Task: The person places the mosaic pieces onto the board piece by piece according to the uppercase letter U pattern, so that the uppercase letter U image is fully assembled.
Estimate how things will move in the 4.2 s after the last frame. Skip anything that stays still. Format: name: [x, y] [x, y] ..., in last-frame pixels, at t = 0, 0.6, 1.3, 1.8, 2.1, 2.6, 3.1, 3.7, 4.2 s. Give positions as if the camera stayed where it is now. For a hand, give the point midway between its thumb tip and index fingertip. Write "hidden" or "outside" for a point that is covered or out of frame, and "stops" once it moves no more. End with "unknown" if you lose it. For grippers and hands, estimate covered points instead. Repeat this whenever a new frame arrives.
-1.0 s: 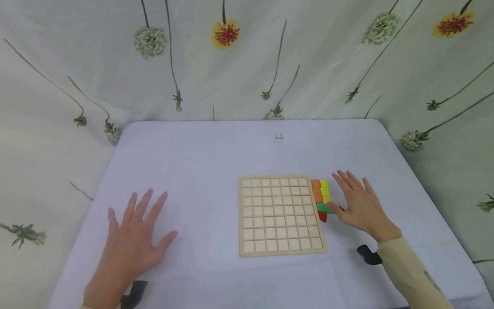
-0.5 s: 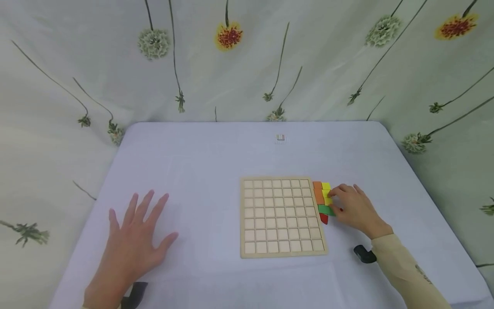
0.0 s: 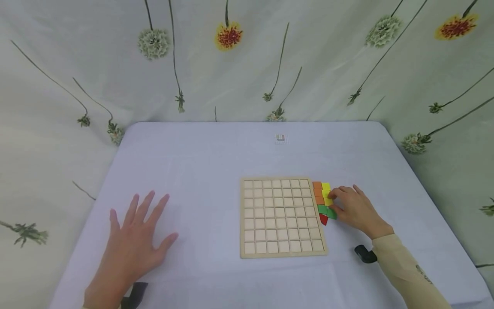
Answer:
yellow square tile: [328, 202] [328, 202] [328, 202] [328, 203] [329, 201] [305, 191] [269, 194] [256, 193] [256, 193]
left hand: [164, 214] [199, 228] [231, 239] stops
right hand: [320, 203] [319, 204] [319, 204] [319, 204] [321, 203] [298, 193] [262, 194] [247, 193] [248, 193]

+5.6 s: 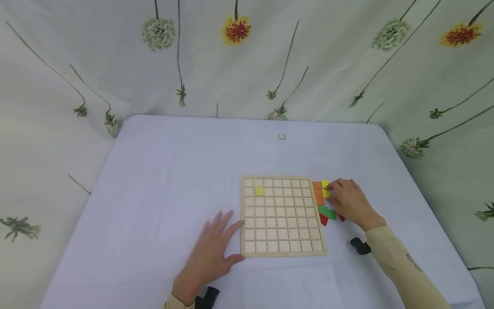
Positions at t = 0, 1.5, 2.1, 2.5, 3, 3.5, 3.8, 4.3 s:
yellow square tile: [326, 194] [259, 201] stops
yellow square tile: [325, 184] [325, 184] [325, 184] [325, 185] [325, 186] [326, 188] [320, 188] [268, 200]
right hand: [318, 196] [250, 201] [258, 197] [306, 188] [317, 188] [319, 191] [313, 190] [262, 200]

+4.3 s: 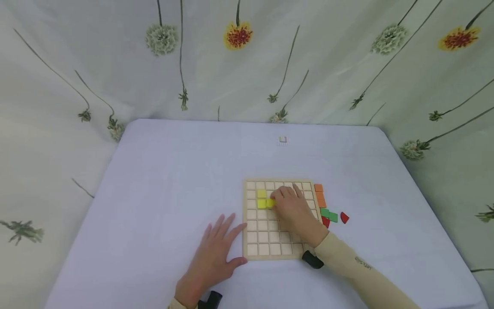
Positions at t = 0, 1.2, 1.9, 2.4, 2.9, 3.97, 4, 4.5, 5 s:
yellow square tile: [270, 203] [261, 213] stops
red quarter-circle tile: [344, 218] [344, 218] [344, 218] [344, 218] [344, 217] hidden hidden [347, 227] [342, 228]
right hand: [264, 202] [255, 213] [254, 214] [270, 213] [331, 218] [337, 223] [337, 223] [336, 230] [333, 229]

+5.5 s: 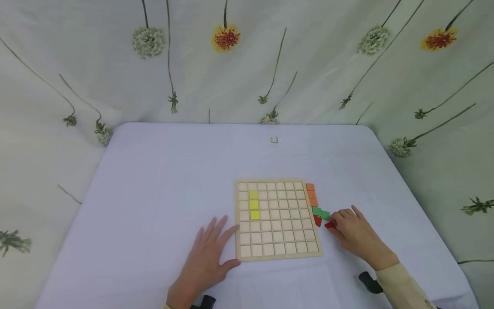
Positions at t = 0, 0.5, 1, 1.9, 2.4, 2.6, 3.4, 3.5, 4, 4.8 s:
red quarter-circle tile: [330, 226] [277, 222] [255, 227] stops
green square tile: [326, 215] [326, 215] [326, 215] [326, 215] [325, 213] [325, 213] [308, 210] [297, 213] [264, 226] [266, 226]
right hand: [320, 226] [269, 225] [246, 228] [255, 222] [313, 212] [316, 214] [298, 212] [288, 215] [255, 227] [259, 227]

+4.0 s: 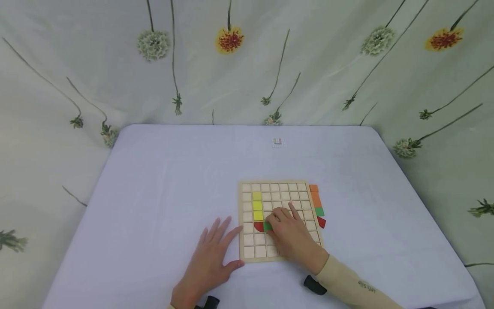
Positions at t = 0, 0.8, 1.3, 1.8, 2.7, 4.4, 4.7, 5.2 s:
green square tile: [320, 212] [320, 212] [320, 212] [320, 212] [320, 212] [281, 226] stops
right hand: [258, 228] [262, 227] [299, 214] [312, 213] [312, 213] [273, 226] [293, 220] [312, 226]

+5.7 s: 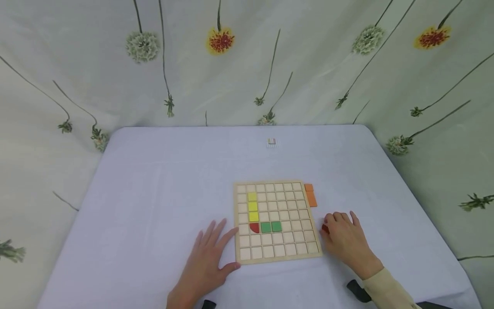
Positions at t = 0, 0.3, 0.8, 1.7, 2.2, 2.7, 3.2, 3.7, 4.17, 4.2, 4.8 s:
red quarter-circle tile: [325, 228] [326, 228] [328, 228] [328, 226] [327, 225] [295, 222] [285, 225] stops
right hand: [315, 227] [319, 230] [321, 228] [317, 229] [317, 227] [285, 224] [276, 227] [276, 225] [301, 205] stops

